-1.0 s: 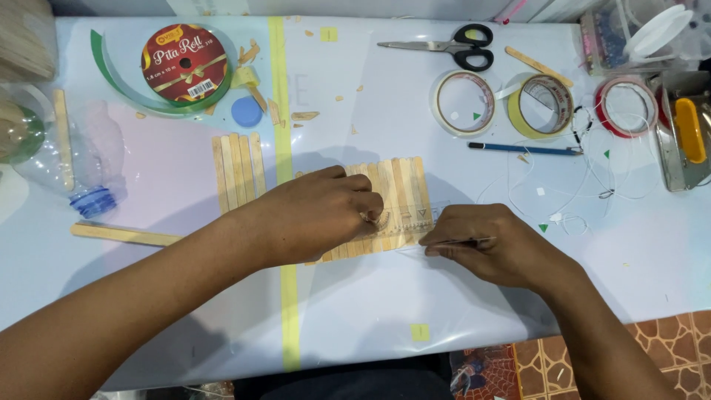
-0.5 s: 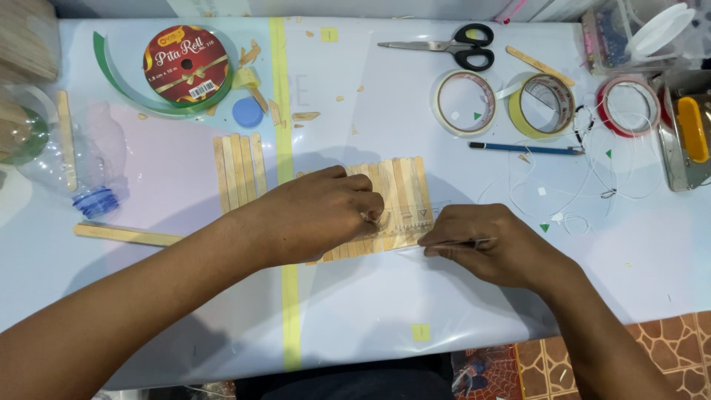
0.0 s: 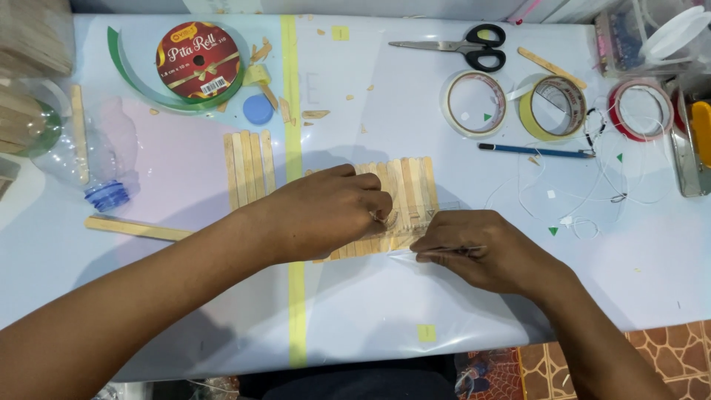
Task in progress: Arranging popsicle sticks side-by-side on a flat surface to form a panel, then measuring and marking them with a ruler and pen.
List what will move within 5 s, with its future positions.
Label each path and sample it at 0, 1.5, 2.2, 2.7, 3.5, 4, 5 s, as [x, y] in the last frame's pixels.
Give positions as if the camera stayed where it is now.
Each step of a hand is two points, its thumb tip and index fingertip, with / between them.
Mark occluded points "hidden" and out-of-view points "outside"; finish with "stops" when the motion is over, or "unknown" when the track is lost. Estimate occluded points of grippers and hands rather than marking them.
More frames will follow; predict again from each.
clear plastic straight ruler: [388, 227] [385, 221] [384, 224] [388, 221] [380, 213] [378, 218] [377, 224]
clear plastic triangle set square: [440, 251] [390, 260] [506, 226] [515, 216] [529, 201] stops
left hand: [341, 229]/[377, 229] [343, 230]/[362, 233] [366, 221]/[360, 231] [356, 220]/[366, 230] [366, 244]/[374, 227] [417, 276]/[386, 217] [418, 281]/[388, 220]
right hand: [418, 253]/[412, 254] [373, 261]/[363, 263] [516, 199]/[513, 195] [513, 197]/[511, 176] [416, 214]/[409, 210] [418, 216]/[405, 211] [424, 224]/[407, 218]

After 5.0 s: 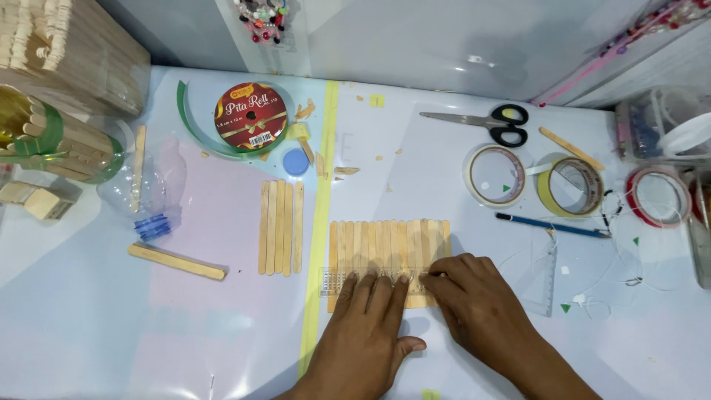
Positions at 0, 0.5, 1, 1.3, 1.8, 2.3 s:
right hand: [438, 288]/[422, 280] [464, 238]/[453, 227] [439, 290]/[429, 282] [435, 294]/[426, 289] [430, 293]/[427, 291] [511, 252]/[495, 228]

